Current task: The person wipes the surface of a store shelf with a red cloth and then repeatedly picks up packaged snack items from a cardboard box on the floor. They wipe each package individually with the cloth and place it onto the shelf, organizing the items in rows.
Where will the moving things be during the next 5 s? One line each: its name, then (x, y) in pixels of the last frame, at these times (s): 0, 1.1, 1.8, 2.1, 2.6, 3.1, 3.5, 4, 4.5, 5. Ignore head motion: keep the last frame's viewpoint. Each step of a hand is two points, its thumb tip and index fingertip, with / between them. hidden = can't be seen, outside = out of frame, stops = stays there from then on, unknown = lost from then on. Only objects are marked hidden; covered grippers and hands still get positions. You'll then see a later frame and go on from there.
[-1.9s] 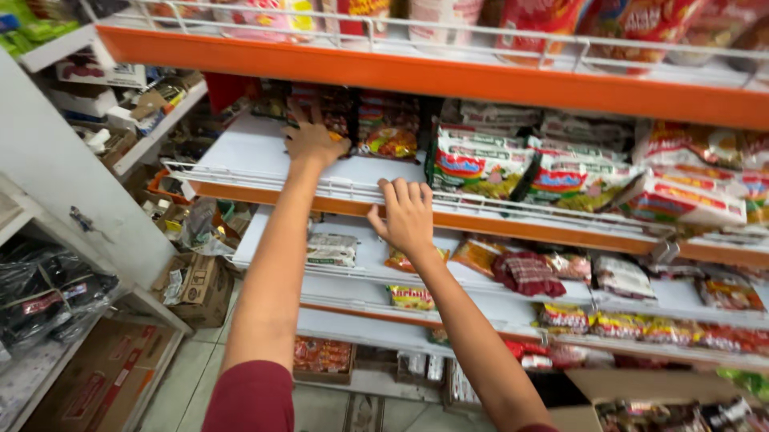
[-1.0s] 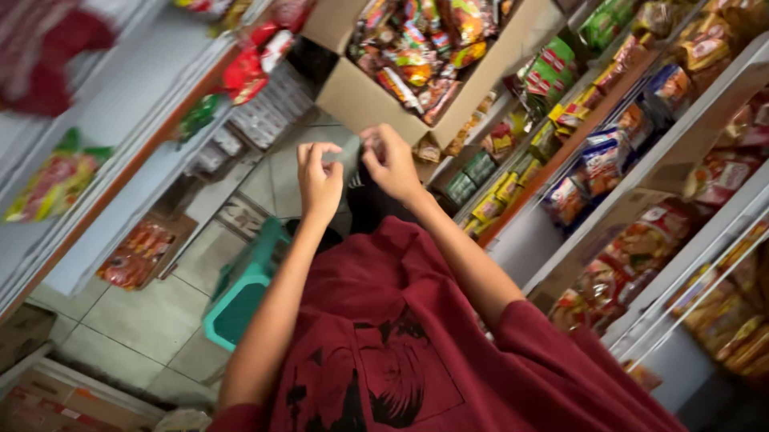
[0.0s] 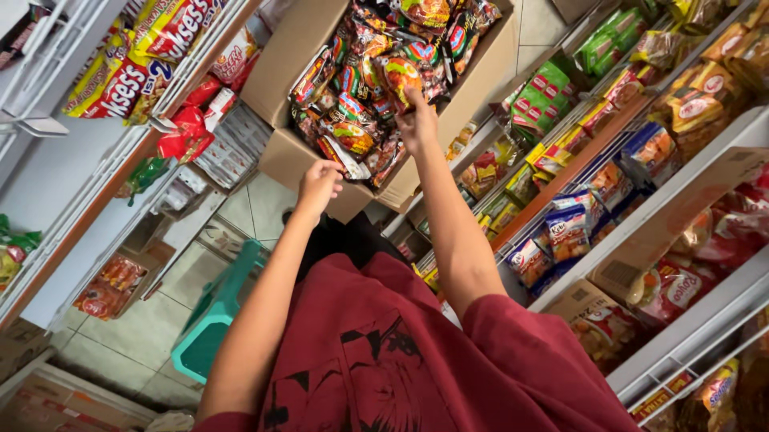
dark instant noodle packet: (400, 79) (201, 251) outside hidden outside outside outside stops
dark instant noodle packet: (350, 127) (350, 127) (350, 127) (350, 127) (350, 127) (350, 127) (350, 127) (350, 127) (350, 127) (368, 85)
left hand: (333, 170)/(339, 168) (199, 229)/(206, 224) outside outside unknown
right hand: (411, 89)/(411, 90) (255, 200)/(258, 193) outside outside outside outside outside (189, 243)/(161, 225) (367, 174)/(367, 160) (392, 114)/(393, 110)

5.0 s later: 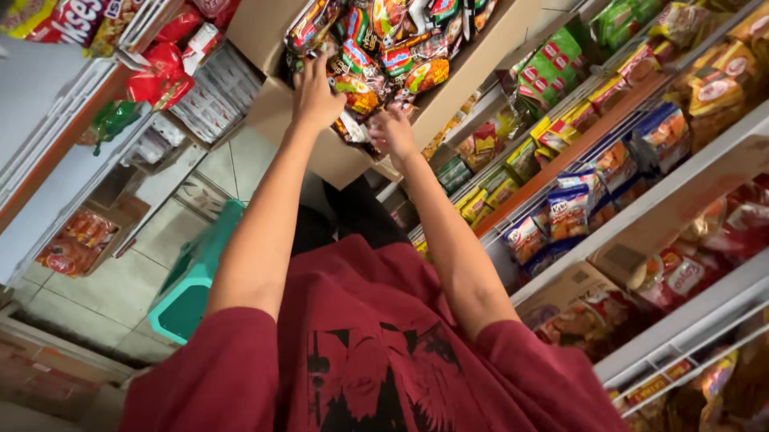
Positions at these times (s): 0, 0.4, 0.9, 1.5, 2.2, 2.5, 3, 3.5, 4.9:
dark instant noodle packet: (356, 82) (365, 88) (353, 108) (179, 211) outside hidden hidden hidden hidden
left hand: (338, 93)/(324, 52) (344, 98)/(337, 74) (341, 122)/(323, 94) (183, 232)/(137, 221) outside unknown
right hand: (380, 110)/(381, 105) (383, 102)/(382, 100) (371, 116)/(382, 105) (224, 194)/(218, 172) outside outside outside outside outside

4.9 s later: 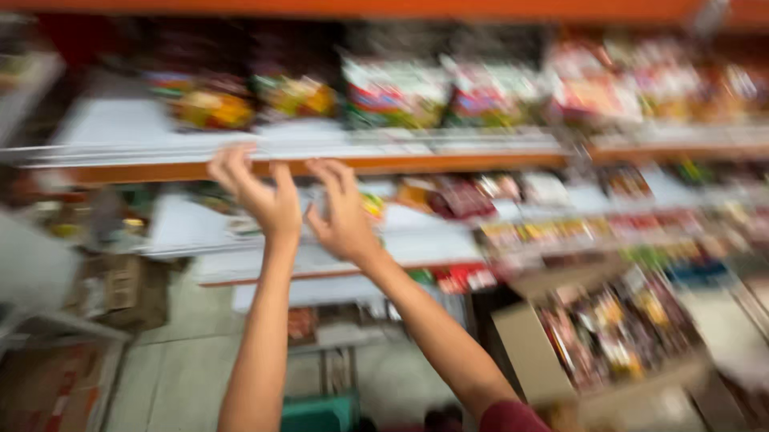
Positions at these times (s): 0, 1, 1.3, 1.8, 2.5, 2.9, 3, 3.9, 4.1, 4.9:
dark instant noodle packet: hidden (535, 325) (520, 321) (562, 334) (458, 319) (385, 287) (375, 284) (215, 85) (221, 83) hidden
left hand: (274, 163)/(253, 146) (536, 351)/(539, 344) (528, 346)/(529, 345) (552, 326)/(550, 320) (456, 320)/(445, 296) (370, 300)/(354, 286) (362, 295)/(345, 279) (194, 89)/(135, 39) (218, 94)/(181, 53) (452, 316)/(460, 308)
right hand: (317, 210)/(314, 169) (554, 377)/(555, 366) (561, 395)/(561, 386) (559, 361)/(559, 353) (467, 324)/(464, 294) (401, 296)/(402, 279) (389, 287)/(391, 268) (254, 93)/(265, 48) (248, 91)/(251, 57) (485, 338)/(484, 329)

